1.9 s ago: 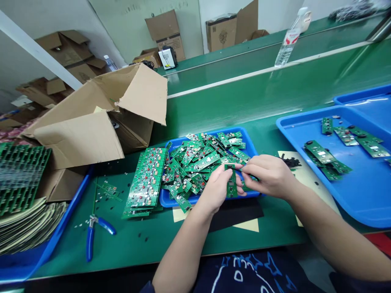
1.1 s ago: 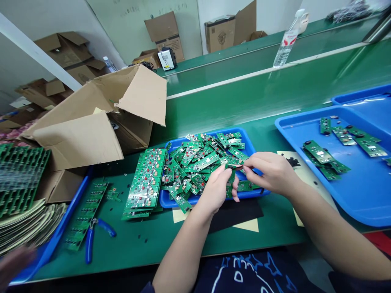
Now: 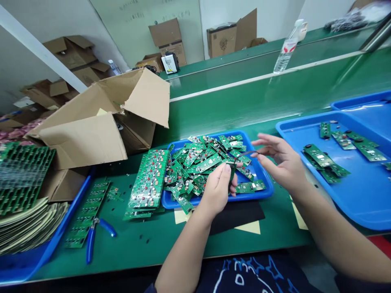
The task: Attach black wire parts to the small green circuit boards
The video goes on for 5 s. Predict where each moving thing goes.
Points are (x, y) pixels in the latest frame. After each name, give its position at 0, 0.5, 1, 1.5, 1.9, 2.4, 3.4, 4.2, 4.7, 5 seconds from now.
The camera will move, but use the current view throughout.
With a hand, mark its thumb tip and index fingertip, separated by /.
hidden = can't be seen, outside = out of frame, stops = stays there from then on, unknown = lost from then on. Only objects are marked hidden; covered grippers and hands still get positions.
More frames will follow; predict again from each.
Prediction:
small green circuit board: (231, 177) (234, 168) (242, 169) (240, 169) (244, 169) (244, 170) (243, 168) (239, 178) (243, 168) (245, 169)
thin black strip: (247, 154) (241, 157) (251, 158) (256, 160) (290, 203) (275, 184) (256, 185) (243, 162) (246, 161) (249, 162)
left hand: (231, 165)/(243, 166) (238, 172)/(239, 156) (246, 177)/(245, 163) (243, 176)/(245, 163) (247, 183)/(257, 176) (241, 175)/(246, 166) (246, 174)/(247, 161) (241, 168)/(242, 160) (248, 177)/(246, 161) (248, 178)/(249, 163)
right hand: (256, 158)/(258, 138) (260, 156)/(257, 151) (250, 166)/(252, 172) (262, 170)/(253, 153) (268, 149)/(259, 148) (253, 179)/(253, 185) (244, 171)/(247, 174) (250, 164)/(246, 165) (274, 149)/(272, 147) (252, 166)/(253, 167)

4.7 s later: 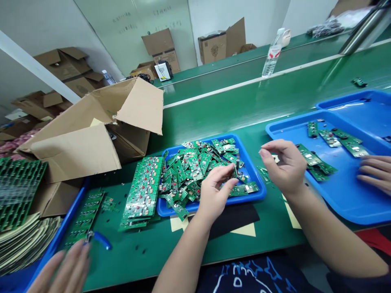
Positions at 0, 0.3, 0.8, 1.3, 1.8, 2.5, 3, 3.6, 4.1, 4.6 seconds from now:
small green circuit board: (235, 173) (237, 174) (235, 173) (237, 175) (235, 172) (225, 173) (232, 183) (236, 188) (245, 180) hidden
thin black strip: (237, 165) (240, 166) (241, 162) (241, 176) (252, 182) (246, 167) (242, 157) (234, 157) (235, 154) hidden
left hand: (239, 181)/(237, 166) (240, 183)/(240, 168) (238, 181)/(238, 167) (234, 179)/(236, 170) (233, 179)/(236, 167) (226, 173)/(228, 160) (233, 174)/(236, 167) (235, 172)/(237, 174) (246, 180)/(245, 171) (222, 177)/(226, 166)
right hand: (263, 153)/(261, 151) (242, 170)/(244, 171) (243, 175)/(243, 178) (241, 168)/(242, 180) (237, 177)/(244, 183) (231, 182)/(238, 184) (239, 174)/(246, 157) (235, 172)/(237, 157) (238, 164)/(236, 152) unknown

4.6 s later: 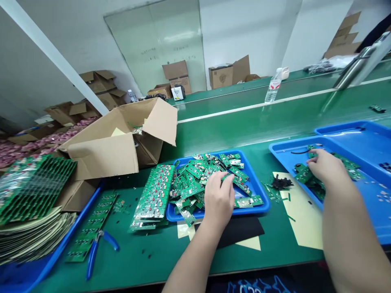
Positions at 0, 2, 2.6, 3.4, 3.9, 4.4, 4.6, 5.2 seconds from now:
small green circuit board: (226, 177) (236, 176) (233, 186) (229, 184) (233, 186) (232, 186) (232, 188) (236, 190)
thin black strip: hidden (230, 178) (244, 179) (239, 176) (243, 179) (247, 178) (242, 178) (237, 180)
left hand: (230, 185)/(234, 176) (229, 177)/(229, 178) (241, 181)/(238, 181) (240, 181)/(237, 183) (242, 182)/(243, 180) (241, 182)/(239, 174) (237, 181)/(238, 175) (240, 182)/(246, 188)

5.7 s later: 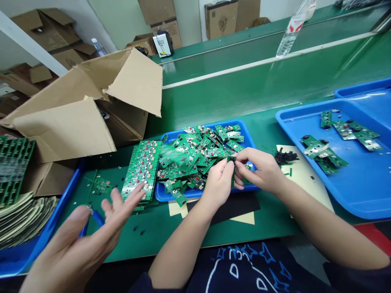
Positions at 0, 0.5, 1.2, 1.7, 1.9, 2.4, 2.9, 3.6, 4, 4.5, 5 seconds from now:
small green circuit board: (232, 169) (228, 170) (238, 171) (236, 162) (237, 161) (240, 161) (238, 160) (238, 159) (240, 160) (236, 158) (236, 158)
thin black strip: (233, 159) (234, 158) (240, 158) (239, 154) (240, 155) (247, 148) (242, 158) (243, 159) (243, 156) (239, 158) (238, 157)
left hand: (237, 160)/(242, 169) (230, 157)/(234, 175) (242, 167)/(242, 185) (240, 166)/(247, 161) (239, 167)/(240, 150) (241, 168)/(245, 151) (241, 168)/(241, 150) (237, 165)/(235, 156) (249, 172)/(240, 158) (245, 167)/(237, 157) (245, 166)/(235, 155)
right hand: (238, 164)/(237, 167) (239, 158)/(243, 145) (244, 157)/(239, 144) (241, 160)/(242, 162) (246, 158)/(246, 163) (249, 156)/(251, 160) (248, 163)/(245, 158) (249, 167)/(251, 174) (242, 162)/(244, 164) (243, 160)/(244, 159) (238, 160)/(241, 163)

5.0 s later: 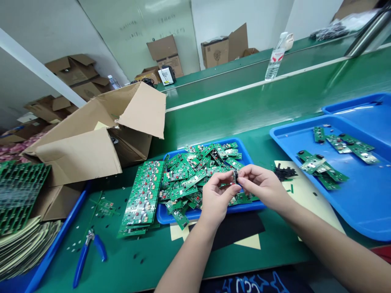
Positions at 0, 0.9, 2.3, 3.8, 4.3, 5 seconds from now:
small green circuit board: (235, 177) (233, 177) (231, 177) (238, 186) (240, 179) (241, 181)
left hand: (243, 186)/(234, 175) (241, 186)/(233, 176) (238, 186)/(231, 173) (240, 183)/(241, 171) (245, 190)/(241, 176) (248, 191)/(245, 181)
right hand: (237, 180)/(240, 182) (235, 178)/(242, 185) (236, 180)/(237, 183) (247, 172)/(243, 174) (252, 169)/(248, 162) (246, 177)/(245, 181)

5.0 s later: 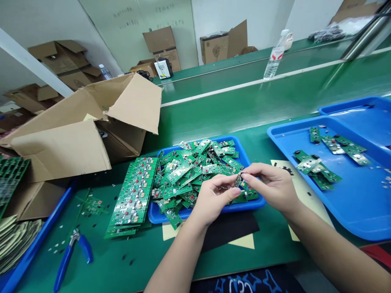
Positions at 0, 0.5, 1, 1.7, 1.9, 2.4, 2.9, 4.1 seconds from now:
small green circuit board: (238, 181) (229, 176) (234, 176) (236, 179) (238, 190) (280, 170) (327, 171) (319, 184)
left hand: (244, 191)/(242, 180) (236, 185)/(231, 170) (233, 184)/(233, 169) (241, 187)/(238, 173) (170, 208)/(179, 198) (132, 220)/(145, 213) unknown
right hand: (243, 176)/(241, 180) (247, 173)/(243, 174) (239, 178)/(246, 184) (237, 177)/(238, 174) (238, 176)/(232, 174) (273, 156)/(266, 159) (328, 171)/(326, 163) (205, 243)/(205, 251)

